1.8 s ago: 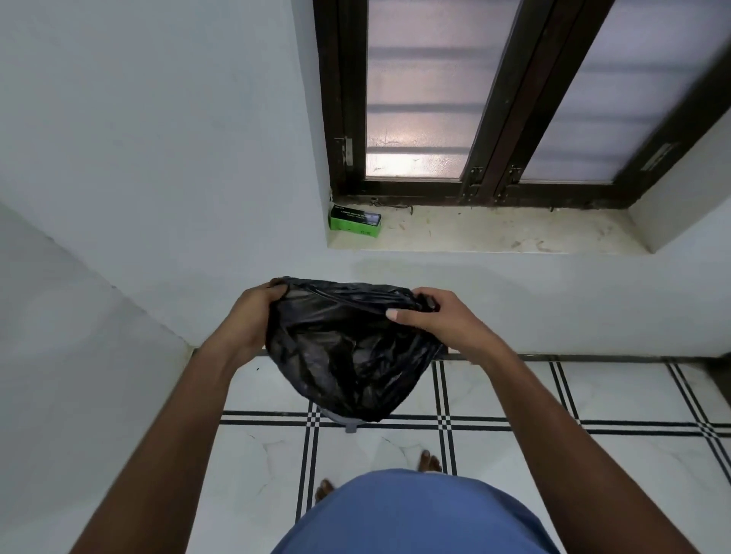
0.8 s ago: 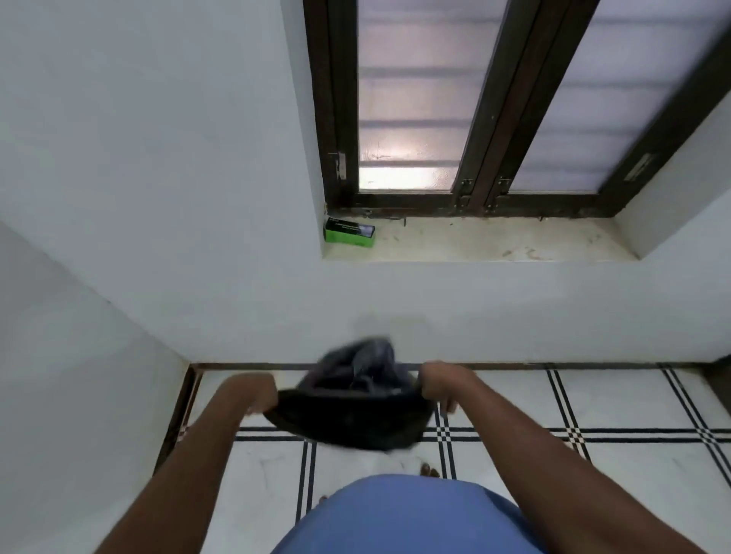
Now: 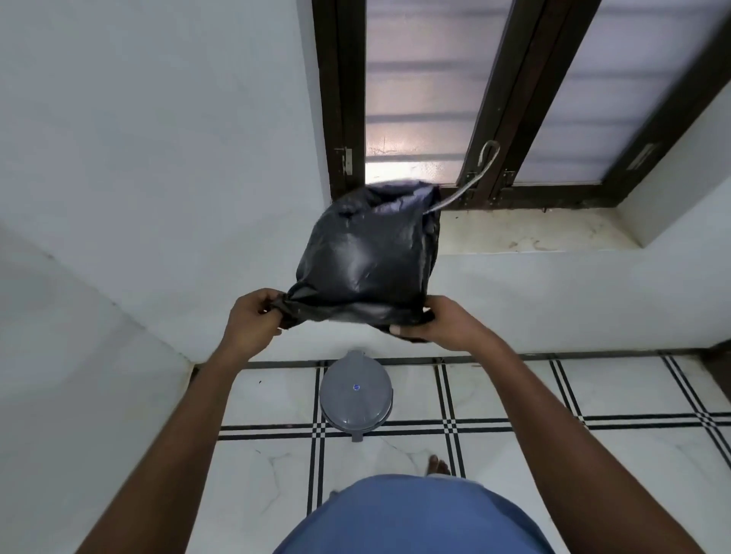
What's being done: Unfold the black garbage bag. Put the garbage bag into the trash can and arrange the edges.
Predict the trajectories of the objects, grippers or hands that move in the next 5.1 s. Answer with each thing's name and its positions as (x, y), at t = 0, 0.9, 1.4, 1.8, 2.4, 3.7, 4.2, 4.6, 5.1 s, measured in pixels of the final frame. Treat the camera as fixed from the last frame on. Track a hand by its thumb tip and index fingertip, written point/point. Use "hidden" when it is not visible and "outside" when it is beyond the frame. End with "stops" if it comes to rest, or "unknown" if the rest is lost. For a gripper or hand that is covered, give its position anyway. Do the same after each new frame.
black garbage bag: (368, 254) (332, 307) (364, 473) (398, 476) (412, 463) (345, 391) stops
left hand: (278, 315)/(289, 308) (228, 310)/(227, 287) (274, 447)/(267, 452) (350, 469)/(352, 485) (369, 452)/(368, 459) (317, 379)/(322, 381) (311, 379)/(315, 382) stops
right hand: (392, 330)/(403, 319) (436, 292)/(438, 262) (433, 441)/(449, 451) (440, 458)/(457, 475) (437, 421)/(438, 434) (369, 370)/(365, 380) (362, 367)/(358, 376) (359, 373)/(355, 379) (367, 373)/(362, 377)

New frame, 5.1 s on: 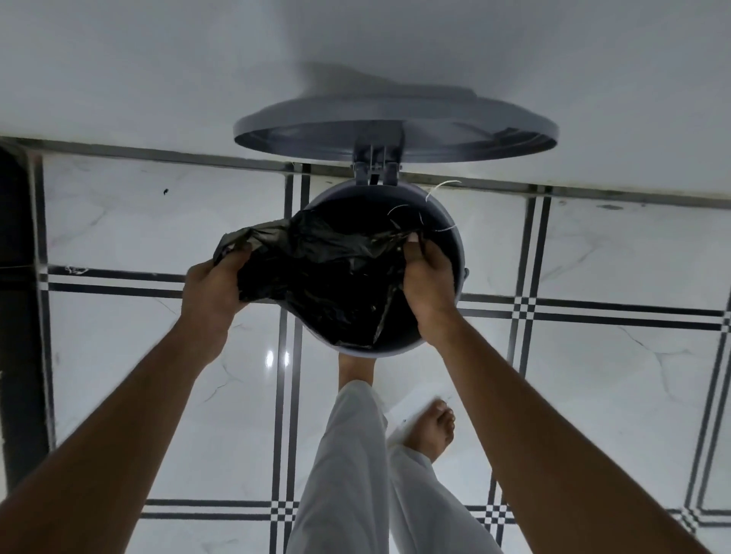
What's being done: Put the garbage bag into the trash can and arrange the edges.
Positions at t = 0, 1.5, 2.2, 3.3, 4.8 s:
black garbage bag: (337, 280) (371, 288) (377, 269) (378, 262) (371, 263)
left hand: (253, 248)/(261, 255) (270, 257)/(288, 251) (299, 187)/(304, 198) (306, 190)/(307, 191) (290, 281)/(285, 290)
right hand: (414, 236)/(397, 241) (481, 256)/(480, 264) (468, 202)/(459, 223) (448, 186)/(442, 201) (462, 264)/(458, 257)

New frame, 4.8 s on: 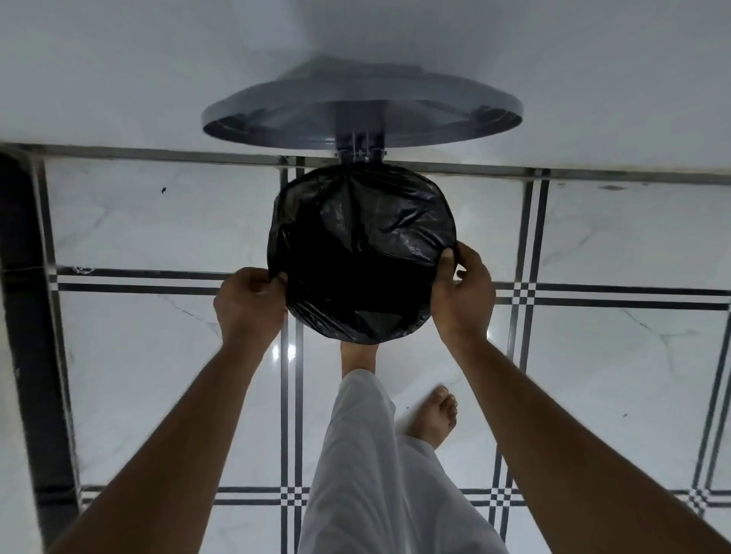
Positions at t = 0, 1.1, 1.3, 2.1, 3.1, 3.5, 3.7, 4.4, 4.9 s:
black garbage bag: (362, 252) (367, 275) (369, 274) (363, 268) (364, 255) stops
left hand: (283, 273)/(279, 283) (299, 333)/(300, 325) (295, 319)/(295, 310) (280, 207)/(273, 230) (305, 180)/(308, 195) (303, 157)/(295, 188) (310, 158)/(298, 190) (295, 206)/(301, 208) (288, 310)/(300, 306)
right hand: (452, 251)/(449, 244) (421, 318)/(420, 319) (426, 310)/(429, 311) (458, 212)/(449, 211) (445, 178)/(432, 202) (432, 176)/(429, 199) (433, 170)/(429, 191) (436, 186)/(434, 207) (433, 313)/(427, 305)

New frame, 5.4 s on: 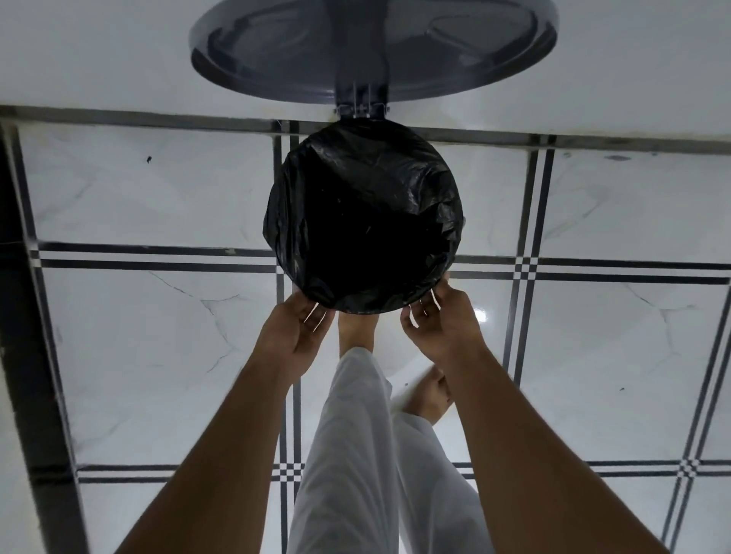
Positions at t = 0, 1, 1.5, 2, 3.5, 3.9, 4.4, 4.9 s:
left hand: (316, 294)/(325, 282) (303, 288)/(304, 278) (266, 233)/(271, 248) (390, 222)/(378, 220) (380, 242)/(367, 234) (350, 223)/(355, 230) (280, 153)/(282, 162) (287, 185)/(293, 186)
right hand: (429, 277)/(419, 272) (429, 275)/(426, 266) (471, 234)/(461, 253) (452, 202)/(454, 214) (448, 192)/(464, 178) (446, 183)/(457, 172) (448, 168)/(442, 183) (448, 165)/(444, 187)

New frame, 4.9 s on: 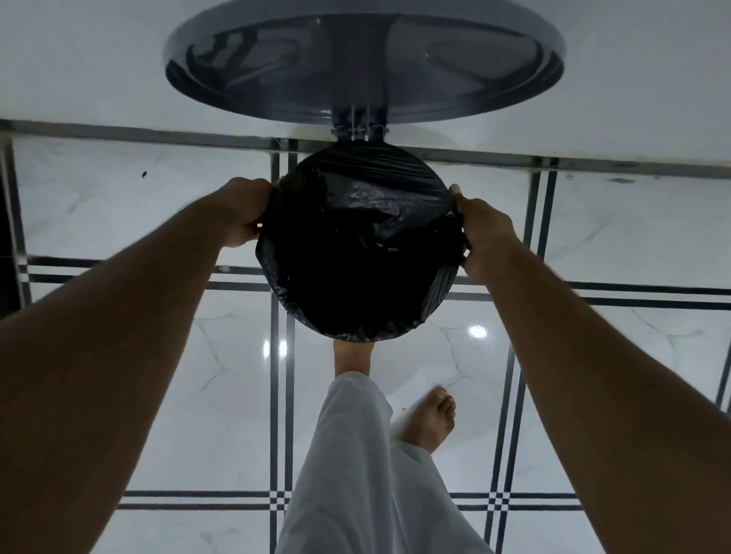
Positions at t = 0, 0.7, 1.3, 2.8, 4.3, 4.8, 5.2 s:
left hand: (281, 205)/(288, 207) (268, 295)/(276, 292) (286, 296)/(289, 292) (378, 283)/(383, 279) (374, 259)/(361, 251) (291, 179)/(289, 184) (278, 166)/(278, 192)
right hand: (448, 188)/(444, 210) (431, 317)/(424, 316) (422, 318)/(415, 318) (458, 196)/(436, 197) (446, 196)/(463, 186) (451, 194)/(462, 190) (470, 210)/(469, 214)

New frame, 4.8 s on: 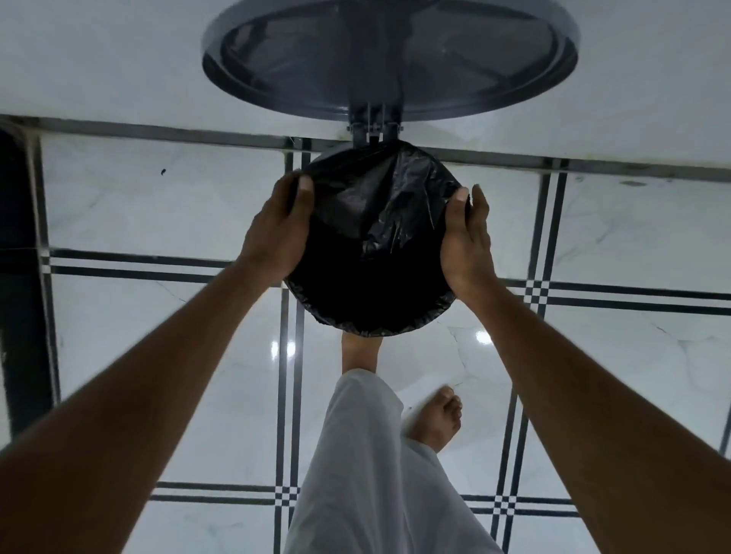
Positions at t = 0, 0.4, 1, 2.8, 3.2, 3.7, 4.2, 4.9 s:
left hand: (308, 172)/(305, 179) (295, 161)/(293, 187) (314, 155)/(308, 166) (312, 145)/(312, 159) (282, 200)/(307, 215) (266, 268)/(287, 270) (328, 320)/(334, 314) (274, 201)/(299, 215)
right hand: (462, 189)/(472, 188) (481, 205)/(479, 211) (472, 175)/(460, 193) (448, 134)/(441, 165) (481, 189)/(452, 197) (489, 251)/(455, 270) (440, 297)/(430, 302) (481, 234)/(456, 238)

